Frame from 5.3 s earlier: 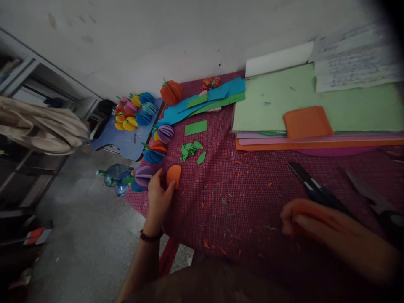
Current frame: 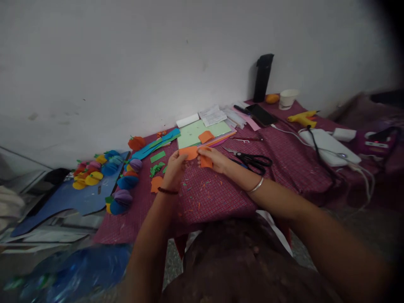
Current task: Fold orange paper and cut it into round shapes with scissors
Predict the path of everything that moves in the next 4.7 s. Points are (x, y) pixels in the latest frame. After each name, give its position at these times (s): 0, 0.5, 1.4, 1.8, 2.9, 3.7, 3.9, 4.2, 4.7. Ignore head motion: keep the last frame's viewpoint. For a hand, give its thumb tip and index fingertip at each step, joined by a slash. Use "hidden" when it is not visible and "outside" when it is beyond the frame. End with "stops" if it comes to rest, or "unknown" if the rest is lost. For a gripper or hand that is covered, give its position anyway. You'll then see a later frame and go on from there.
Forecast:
orange paper squares: (191, 154) (206, 160) (198, 159) (196, 153) (196, 153) (196, 164) (195, 165) (202, 150) (198, 153)
left hand: (189, 154)/(187, 151) (191, 157)/(188, 157) (201, 163)/(199, 167) (190, 157)/(190, 161) (192, 158)/(189, 163) (193, 167)/(193, 169) (193, 166)/(192, 169) (183, 157)/(179, 148) (188, 158)/(193, 156)
right hand: (197, 151)/(198, 153) (198, 150)/(197, 152) (194, 170)/(190, 147) (198, 153)/(199, 151) (196, 158)/(197, 156) (202, 164)/(203, 164) (200, 163)/(202, 164) (203, 149)/(206, 152) (202, 152)/(202, 154)

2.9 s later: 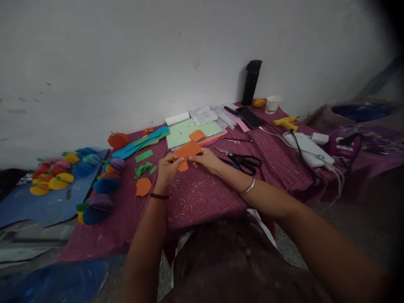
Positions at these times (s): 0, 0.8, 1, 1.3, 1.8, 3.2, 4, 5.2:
orange paper squares: (188, 151) (187, 164) (186, 165) (194, 149) (190, 152) (190, 166) (189, 161) (189, 158)
left hand: (183, 158)/(180, 162) (184, 167)/(184, 169) (184, 166)/(182, 169) (173, 156)/(169, 146) (180, 157)/(185, 155) (186, 164)/(185, 166) (185, 159)/(183, 162) (188, 156)/(185, 160)
right hand: (188, 157)/(189, 155) (194, 164)/(194, 164) (192, 162)/(193, 163) (196, 148)/(198, 151) (194, 151)/(194, 153) (193, 165)/(195, 165) (192, 159)/(193, 160) (190, 157)/(190, 159)

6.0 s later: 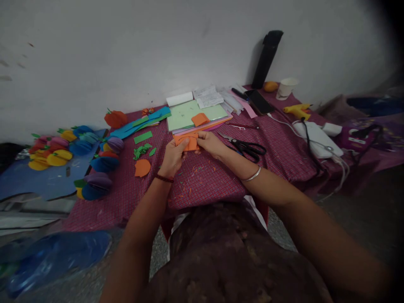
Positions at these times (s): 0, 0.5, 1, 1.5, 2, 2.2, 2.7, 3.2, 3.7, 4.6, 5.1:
left hand: (190, 139)/(187, 142) (189, 139)/(186, 140) (172, 129)/(183, 139) (188, 148)/(183, 151) (187, 141)/(184, 140) (181, 137)/(183, 136) (182, 140)/(177, 139) (182, 140)/(181, 143) (181, 138)/(179, 143) (180, 141)/(179, 144) (177, 139)/(176, 142)
right hand: (189, 141)/(190, 142) (191, 130)/(192, 141) (188, 145)/(190, 144) (193, 149)/(196, 149) (190, 142)/(192, 144) (191, 146)/(194, 148) (190, 150)/(190, 150) (192, 147)/(196, 149) (191, 148)/(194, 149) (195, 144)/(196, 147) (195, 138)/(197, 143)

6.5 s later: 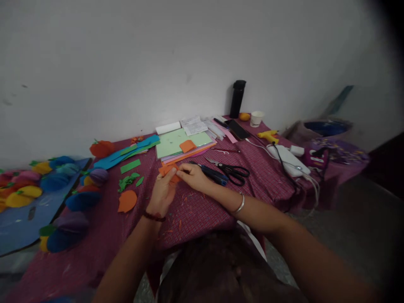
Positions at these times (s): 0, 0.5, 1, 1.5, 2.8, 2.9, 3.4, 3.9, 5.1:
orange paper squares: (169, 173) (154, 197) (181, 217) (186, 224) (188, 227) stops
black-handled scissors: (230, 170) (225, 168) (233, 166) (234, 223) (231, 228) stops
left hand: (177, 169)/(175, 167) (162, 193)/(162, 196) (190, 210)/(187, 208) (196, 219)/(193, 217) (201, 220)/(196, 219) stops
right hand: (177, 173)/(182, 177) (227, 172)/(224, 169) (235, 174)/(229, 162) (260, 252)/(219, 210) (239, 247)/(214, 218) (239, 247)/(214, 218) (241, 250)/(215, 221) (240, 248)/(215, 221) (237, 245)/(218, 221)

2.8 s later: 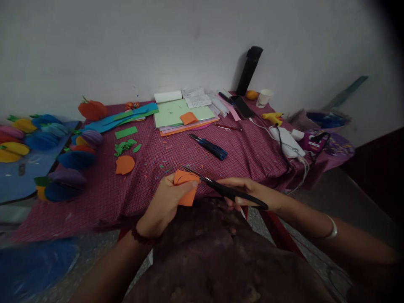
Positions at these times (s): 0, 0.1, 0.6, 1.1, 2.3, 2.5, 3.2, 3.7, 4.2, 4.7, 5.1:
orange paper squares: (187, 188) (187, 187) (188, 188) (189, 188) (189, 187) (191, 189) (192, 190) (192, 191) (194, 193) (196, 196) (197, 198)
left hand: (200, 182)/(195, 182) (200, 182)/(195, 182) (201, 182)/(197, 181) (202, 183)/(197, 182) (201, 183)/(197, 182) (203, 184)/(198, 183) (205, 186)/(201, 184) (205, 186)/(201, 184) (208, 189)/(205, 187) (210, 193)/(209, 191) (210, 197)/(208, 194)
right hand: (234, 204)/(211, 184) (234, 205)/(211, 183) (235, 207)/(212, 185) (235, 205)/(212, 186) (231, 203)/(214, 186) (241, 208)/(214, 184) (234, 207)/(211, 187) (231, 205)/(212, 187) (236, 205)/(214, 188) (236, 206)/(214, 189) (237, 205)/(217, 190)

